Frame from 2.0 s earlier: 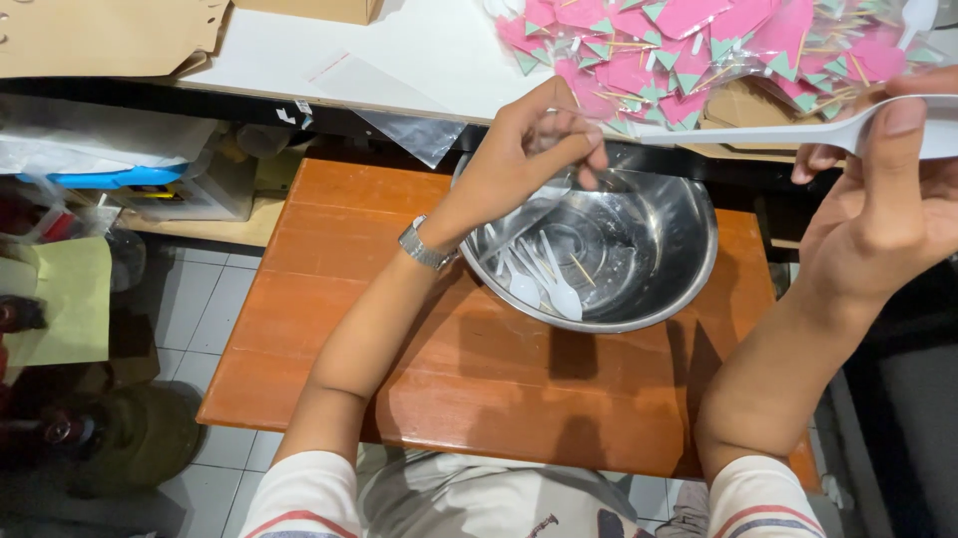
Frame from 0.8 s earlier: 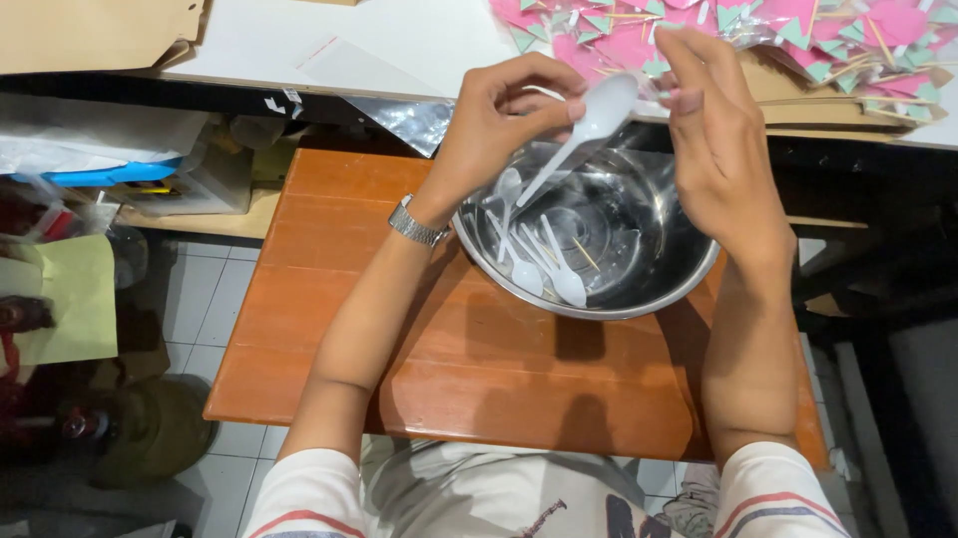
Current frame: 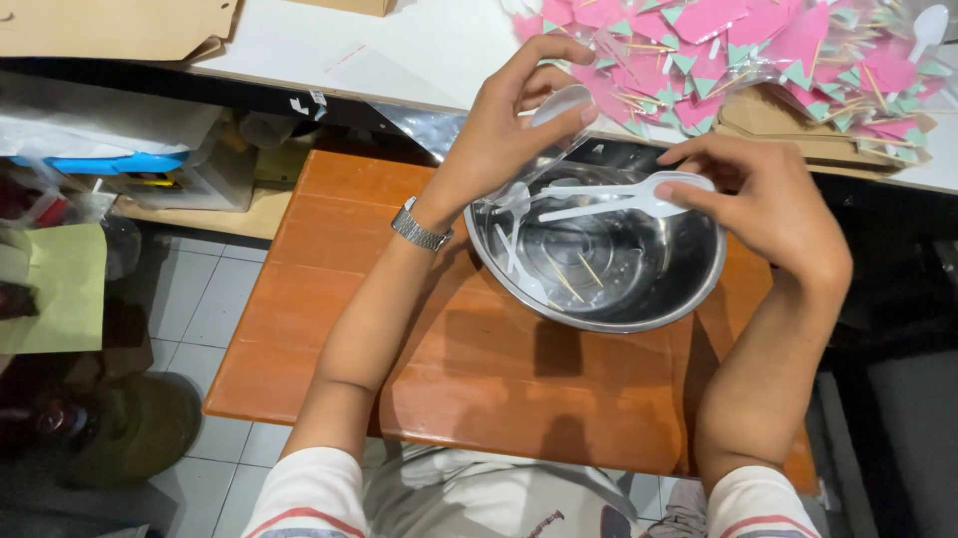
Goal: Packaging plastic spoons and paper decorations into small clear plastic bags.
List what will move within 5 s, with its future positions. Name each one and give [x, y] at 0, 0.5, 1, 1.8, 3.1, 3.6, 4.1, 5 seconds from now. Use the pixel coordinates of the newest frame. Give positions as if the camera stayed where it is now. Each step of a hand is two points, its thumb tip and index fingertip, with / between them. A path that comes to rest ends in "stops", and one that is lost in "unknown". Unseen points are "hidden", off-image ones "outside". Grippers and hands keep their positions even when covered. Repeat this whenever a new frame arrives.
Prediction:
clear plastic bag: [536, 152] [572, 167] [581, 179] [576, 177] [586, 162] [581, 191] [559, 175] [607, 144]
white plastic spoon: [536, 138] [561, 157] [562, 177] [561, 176] hidden hidden hidden hidden
bunch of white plastic spoons: [629, 197] [747, 149] [750, 152] [850, 113] [743, 118] [608, 175] [568, 171] [618, 112]
left hand: [597, 113]/[594, 68] [607, 172]/[610, 129] [606, 197]/[613, 164] [602, 154]/[579, 145] [596, 169]/[608, 110] [616, 189]/[635, 143] [592, 99]/[630, 84] [616, 123]/[584, 155]
right hand: [658, 189]/[662, 179] [790, 124]/[799, 109] [798, 126]/[788, 109] outside/[937, 93] [806, 84]/[808, 85] [665, 125]/[656, 117] [615, 148]/[648, 81] [605, 141]/[618, 128]

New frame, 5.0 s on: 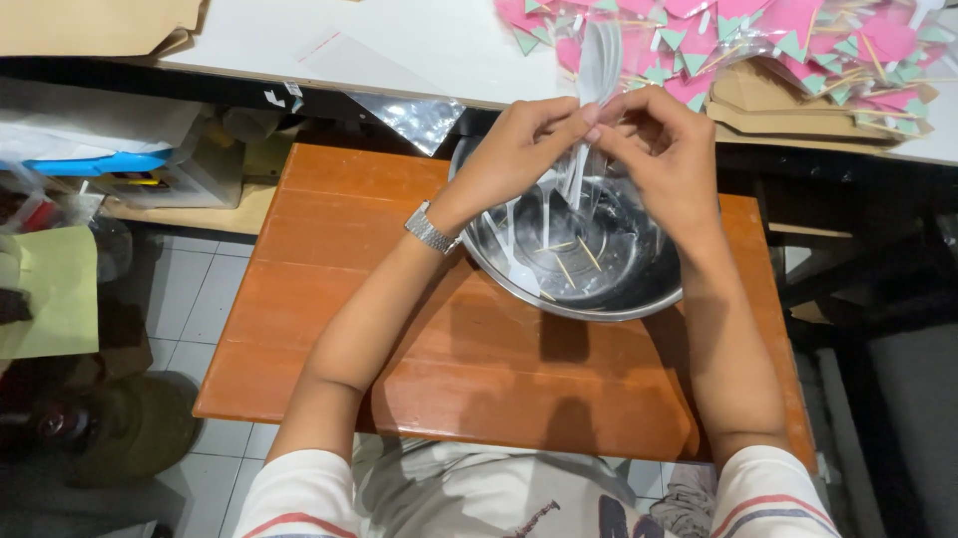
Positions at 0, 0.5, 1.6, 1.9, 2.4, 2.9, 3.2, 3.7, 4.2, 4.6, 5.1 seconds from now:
clear plastic bag: [587, 134] [534, 100] [548, 130] [566, 160] [569, 167] [540, 100] [523, 75] [509, 88] [501, 95] [528, 94] [558, 152]
bunch of white plastic spoons: [590, 105] [536, 85] [538, 133] [550, 163] [556, 171] [536, 108] [522, 84] [503, 89] [497, 100] [523, 91] [547, 155]
white plastic spoon: [513, 263] [513, 263] [513, 263] [513, 263] [513, 263] [513, 263] [513, 263] [513, 263] [528, 278] [565, 197] [759, 128]
wooden toothpicks: [576, 260] [576, 260] [602, 175] [641, 47] [623, 59] outside outside outside outside hidden hidden
left hand: [594, 113]/[564, 147] [555, 94]/[548, 52] [557, 155]/[557, 134] [564, 187]/[567, 161] [566, 191]/[572, 163] [547, 125]/[563, 100] [547, 100]/[538, 78] [520, 71]/[534, 57] [529, 101]/[525, 63] [550, 102]/[544, 84] [571, 164]/[579, 143]
right hand: [586, 132]/[598, 118] [597, 254]/[616, 251] [621, 218]/[628, 227] [680, 121]/[671, 123] [633, 132]/[634, 124] [716, 130]/[713, 118] [641, 131]/[644, 126] [583, 229]/[583, 222] [515, 268]/[533, 270] [585, 205]/[577, 203] [812, 96]/[815, 99]

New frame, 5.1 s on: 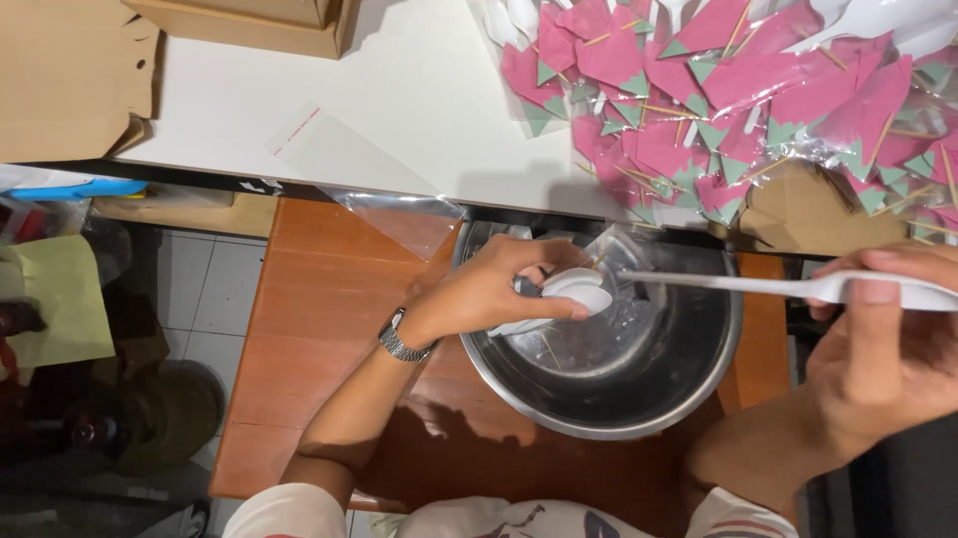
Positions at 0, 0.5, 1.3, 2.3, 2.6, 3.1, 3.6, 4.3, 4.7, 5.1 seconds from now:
clear plastic bag: [569, 291] [573, 294] [556, 281] [438, 99] [412, 100] stops
clear plastic bag: [365, 179] [365, 179] [365, 179] [365, 179] [390, 200] [261, 168] [518, 245] [588, 258] [572, 265] [570, 268]
bunch of white plastic spoons: [557, 299] [558, 305] [553, 288] [436, 84] [413, 98] stops
white plastic spoon: [801, 287] [781, 280] [558, 284] hidden hidden hidden hidden hidden hidden hidden
white plastic spoon: hidden hidden hidden hidden hidden hidden [573, 257] [732, 216] [674, 230] [750, 217]
left hand: [583, 313]/[594, 272] [581, 320]/[586, 281] [568, 275]/[590, 257] [467, 96]/[432, 35] [372, 112]/[317, 85] [213, 133]/[164, 119] [538, 249]/[541, 218] [602, 276]/[614, 221] [583, 269]/[603, 223] [602, 294]/[604, 231]
right hand: [870, 272]/[874, 266] [833, 253]/[838, 248] [639, 303]/[608, 239] [589, 347]/[602, 351] [625, 329]/[609, 314] [586, 324]/[605, 316] [594, 284]/[598, 276] [717, 220]/[863, 203] [681, 239]/[785, 195] [769, 217]/[891, 192]

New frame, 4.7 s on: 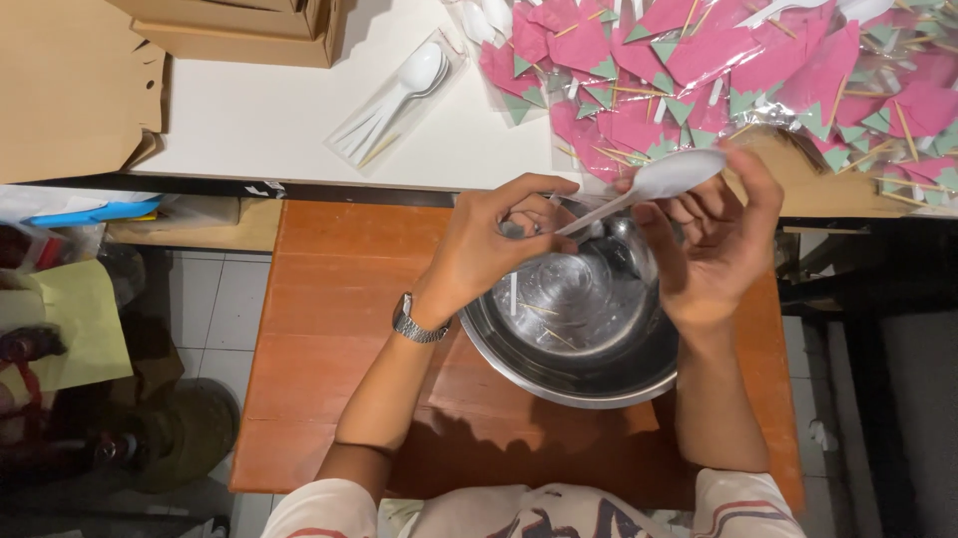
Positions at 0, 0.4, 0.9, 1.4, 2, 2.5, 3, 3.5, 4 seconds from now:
clear plastic bag: [551, 239] [530, 252] [524, 257] [485, 226] [526, 246] [565, 233] [557, 239] [472, 226] [460, 238]
white plastic spoon: [636, 194] [701, 174] [537, 254] [511, 204] [532, 251] [550, 235] [548, 239] [491, 233] hidden
white plastic spoon: hidden hidden hidden hidden [626, 289] [685, 216] [665, 207] [492, 203] [498, 210]
white plastic spoon: [513, 291] [513, 291] [513, 291] [513, 291] [513, 291] [513, 291] [513, 291] [513, 291] [519, 247]
left hand: [560, 241]/[574, 196] [576, 260]/[573, 199] [563, 250]/[562, 216] [521, 178]/[533, 147] [567, 251]/[532, 237] [576, 252]/[562, 241] [575, 256]/[537, 242] [513, 223]/[513, 187] [529, 227]/[540, 186]
right hand: [645, 204]/[729, 151] [718, 174]/[815, 137] [604, 248]/[582, 231] [574, 249]/[555, 235] [647, 296]/[653, 295] [774, 183]/[749, 186] [726, 185]/[725, 176] [585, 239]/[569, 249] [513, 250]/[518, 237]

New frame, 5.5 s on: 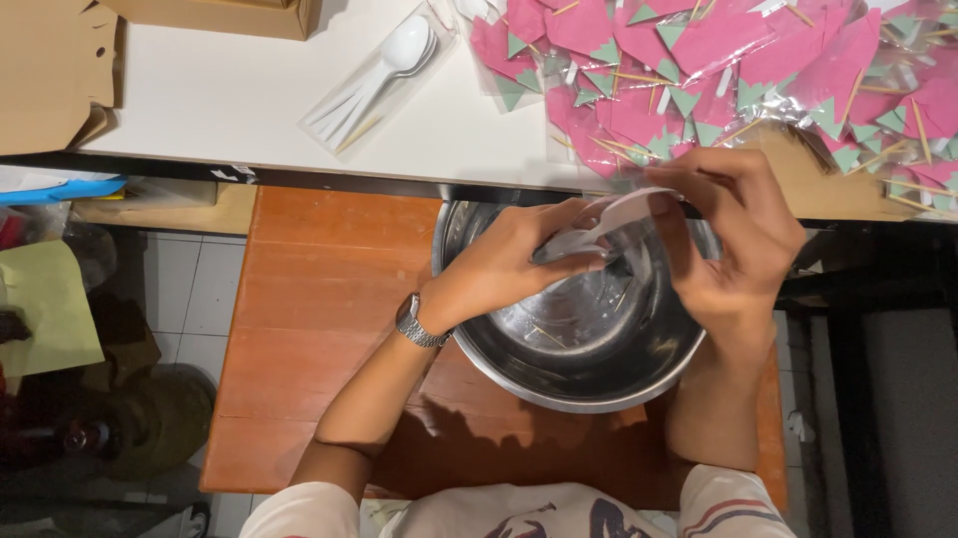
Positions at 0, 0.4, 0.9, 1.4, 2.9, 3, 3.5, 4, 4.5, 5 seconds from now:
clear plastic bag: [576, 242] [578, 234] [568, 254] [548, 235] [542, 241] [540, 243] [524, 207] [537, 238] [540, 224] [535, 230]
white plastic spoon: [614, 221] [587, 203] [568, 247] [548, 235] hidden hidden hidden hidden hidden hidden
wooden toothpicks: [541, 337] [541, 337] [541, 337] [541, 337] [548, 211] [536, 215] [500, 175] [518, 178] [538, 181] [521, 198]
left hand: [605, 262]/[614, 224] [594, 241]/[610, 196] [591, 223]/[613, 171] [572, 197]/[586, 180] [583, 252]/[577, 211] [583, 252]/[569, 229] [575, 221]/[560, 166] [574, 226]/[592, 166] [579, 236]/[573, 179] [574, 242]/[573, 194]
right hand: [664, 184]/[658, 178] [624, 206]/[623, 190] [605, 219]/[605, 195] [573, 253]/[581, 259] [583, 209]/[584, 193] [571, 218]/[563, 195] [616, 275]/[627, 279] [626, 287]/[629, 270] [630, 305]/[619, 296] [601, 206]/[589, 160]

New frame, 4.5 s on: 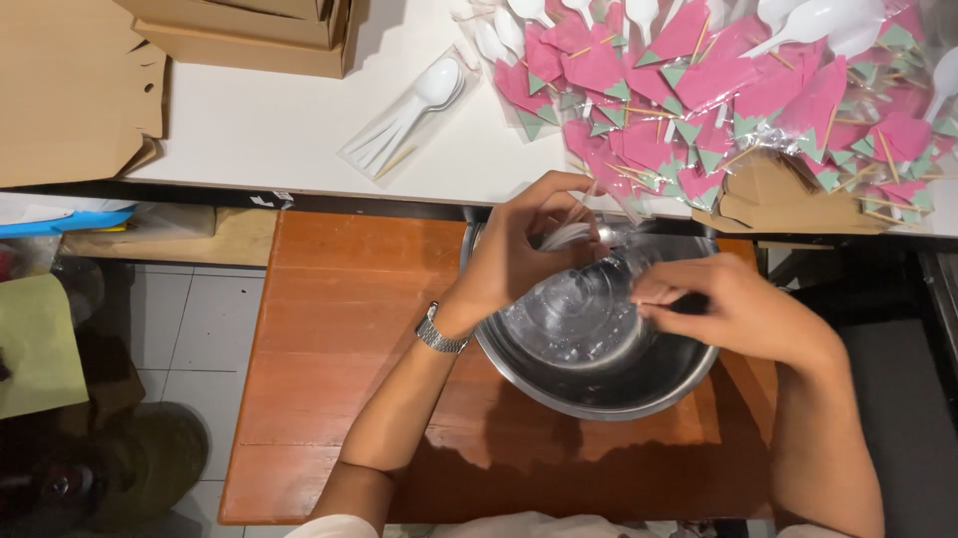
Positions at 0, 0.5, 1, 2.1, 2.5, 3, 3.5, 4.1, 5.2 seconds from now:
clear plastic bag: [410, 114] [410, 114] [410, 114] [410, 114] [410, 114] [410, 114] [410, 114] [410, 114] [257, 101]
clear plastic bag: [573, 239] [571, 244] [504, 221] [591, 251] [577, 240] [607, 254] [611, 249] [579, 235] [284, 107]
bunch of white plastic spoons: [412, 112] [412, 112] [412, 112] [412, 112] [412, 112] [412, 112] [412, 112] [412, 112] [238, 99]
wooden toothpicks: [584, 199] [575, 211] [497, 182] [604, 233] hidden hidden hidden hidden hidden
left hand: [610, 248]/[602, 198] [608, 254]/[604, 211] [554, 222]/[539, 167] [626, 274]/[614, 235] [615, 238]/[609, 213] [594, 229]/[588, 220] [593, 218]/[591, 207] [563, 221]/[563, 192] [233, 132]/[243, 66]
right hand: [649, 313]/[638, 306] [635, 220]/[623, 181] [516, 295]/[530, 294] [671, 219]/[682, 215] [616, 252]/[657, 172] [642, 209]/[645, 210] [639, 216]/[645, 218] [691, 220]/[696, 198] [732, 246]/[718, 242]

